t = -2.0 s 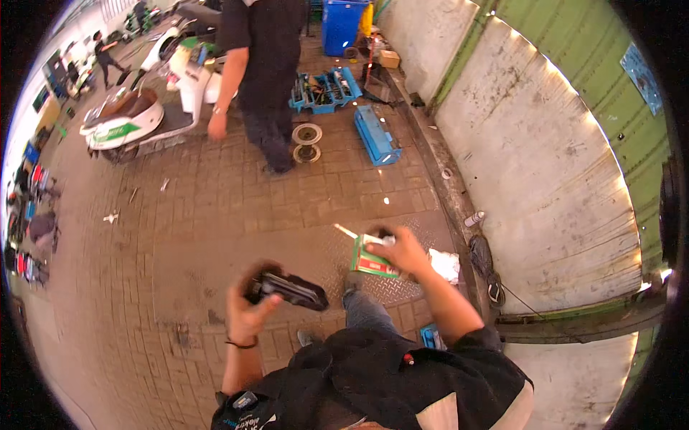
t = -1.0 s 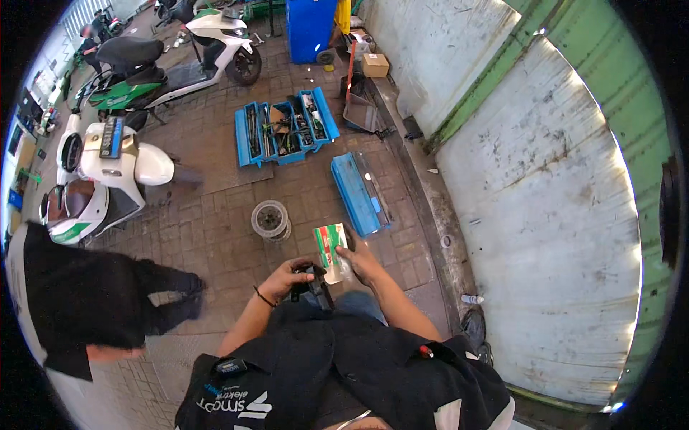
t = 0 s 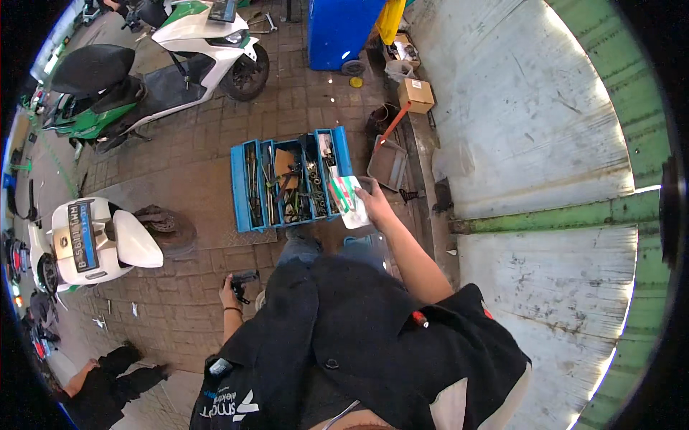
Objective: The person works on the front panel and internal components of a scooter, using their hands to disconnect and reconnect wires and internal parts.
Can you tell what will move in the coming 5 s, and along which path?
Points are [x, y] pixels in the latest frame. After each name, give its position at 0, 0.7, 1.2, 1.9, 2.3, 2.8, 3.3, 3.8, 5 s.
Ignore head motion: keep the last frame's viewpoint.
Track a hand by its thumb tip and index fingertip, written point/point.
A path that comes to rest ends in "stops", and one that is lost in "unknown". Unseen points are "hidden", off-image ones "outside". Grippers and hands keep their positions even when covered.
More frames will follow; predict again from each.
green and red cardboard box: [348, 200] [337, 73] outside hidden hidden hidden hidden hidden hidden
black phone-like device: [243, 281] hidden hidden [294, 236] [311, 324] [296, 417] [305, 408] hidden hidden
round black scooter horn: [365, 187] [378, 5] outside [259, 162] [293, 315] [221, 386] outside outside outside
left hand: [231, 274]/[234, 278] [252, 268]/[253, 273] [235, 180]/[236, 187] [298, 241]/[293, 250] [311, 321]/[308, 327] [286, 414]/[289, 412] [297, 414]/[304, 407] outside outside
right hand: [356, 189]/[359, 180] [349, 67]/[346, 69] outside [268, 162]/[255, 171] [302, 311]/[290, 323] [226, 385]/[219, 391] outside outside outside

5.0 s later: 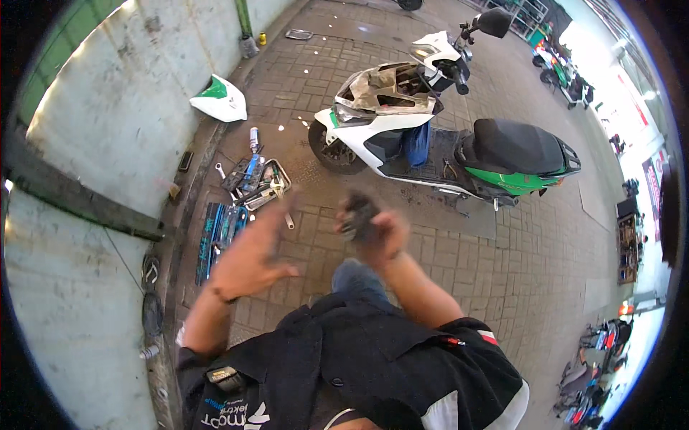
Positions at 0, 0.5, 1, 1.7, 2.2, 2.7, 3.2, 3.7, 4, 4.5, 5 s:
round black scooter horn: [360, 218] hidden hidden hidden [303, 205] [301, 198] [299, 192] [298, 186] [297, 189] [331, 128] [327, 111]
right hand: [388, 215]/[357, 195] outside unknown

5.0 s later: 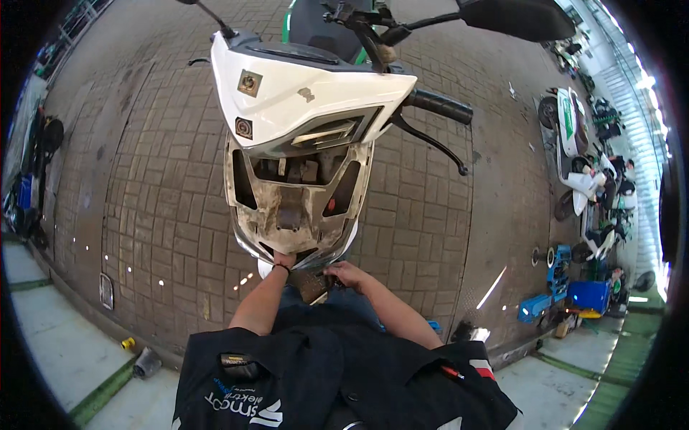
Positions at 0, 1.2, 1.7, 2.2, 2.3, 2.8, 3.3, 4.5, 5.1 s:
round black scooter horn: [333, 278] [282, 262] [299, 210] stops
left hand: [293, 241]/[290, 231] [259, 251]/[259, 252] [220, 236]/[223, 228] [241, 202]/[252, 202] [244, 197]/[253, 196] unknown
right hand: [327, 276]/[319, 273] [286, 263]/[297, 257] [303, 212]/[319, 205] [285, 266]/[293, 259] [282, 263]/[290, 253] [285, 232]/[292, 220] [283, 223]/[291, 214] [276, 215]/[286, 207] [268, 220]/[279, 212]

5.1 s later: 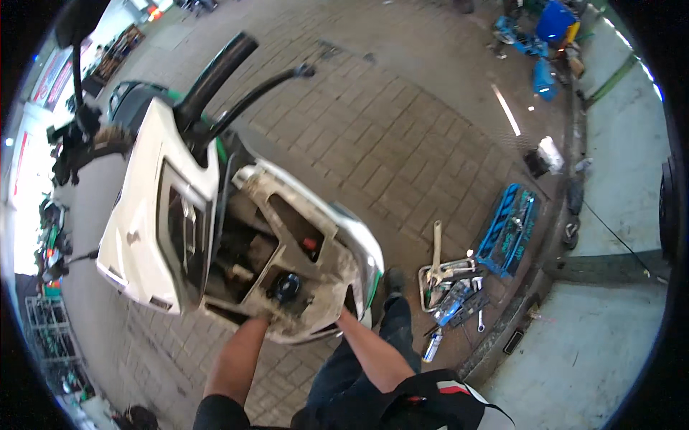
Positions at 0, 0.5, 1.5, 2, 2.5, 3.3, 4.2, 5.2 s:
round black scooter horn: [285, 286] [285, 286] [285, 286] [285, 286] [287, 286] [293, 320] [294, 324] [288, 318]
left hand: [283, 305]/[284, 292] [282, 308]/[284, 294] [247, 322]/[248, 311] [248, 328]/[244, 315] [254, 312]/[252, 314] [271, 306]/[277, 310] [268, 299]/[277, 301] [272, 299]/[282, 306]
right hand: [302, 309]/[301, 293] [304, 308]/[304, 291] [372, 328]/[385, 314] [448, 319]/[455, 319] [301, 293]/[302, 272] [286, 324]/[296, 312] [282, 335]/[293, 318] [276, 338]/[276, 320]

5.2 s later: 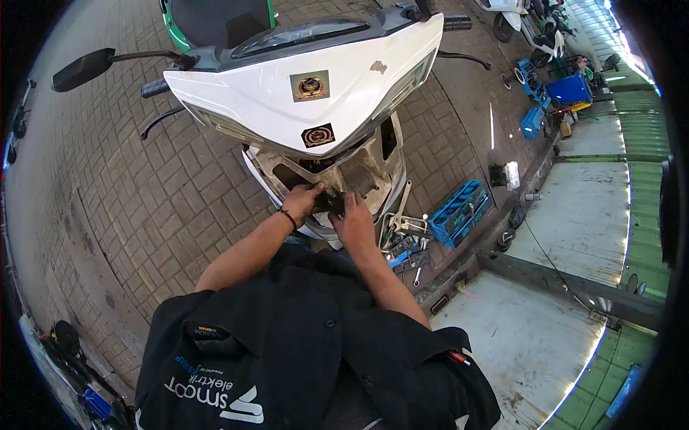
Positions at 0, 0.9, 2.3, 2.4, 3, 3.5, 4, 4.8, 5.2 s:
round black scooter horn: [335, 203] [329, 203] [324, 207] [323, 207] [318, 211] [310, 198] [291, 206] stops
left hand: [319, 184]/[318, 195] [322, 185]/[316, 196] [316, 192]/[316, 202] [316, 193]/[315, 203] [311, 194]/[313, 193] [309, 190]/[306, 186] [285, 195]/[288, 196] [306, 189]/[296, 198] [308, 194]/[300, 200]
right hand: [334, 216]/[347, 197] [340, 209]/[340, 198] [335, 212]/[336, 201] [334, 211]/[336, 201] [326, 221]/[328, 196] outside/[400, 5] [363, 12]/[360, 16] [373, 18]/[367, 15] [362, 17]/[356, 15]

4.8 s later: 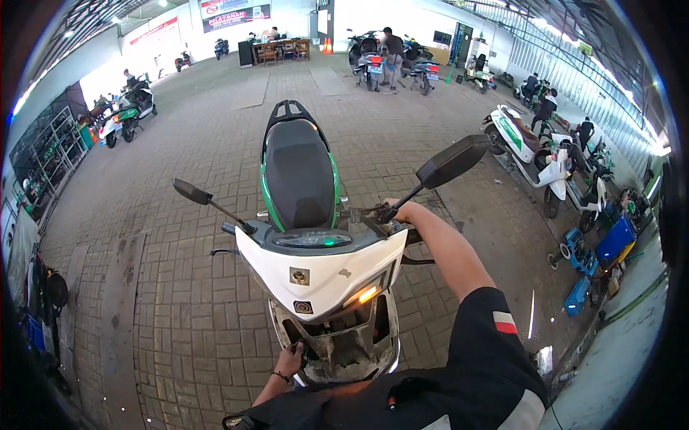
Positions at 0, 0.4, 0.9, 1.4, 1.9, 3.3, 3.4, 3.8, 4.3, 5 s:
round black scooter horn: [299, 352] [298, 353] [294, 354] [293, 344] [292, 340] [289, 342] [289, 342] [288, 343] [289, 345] [307, 354]

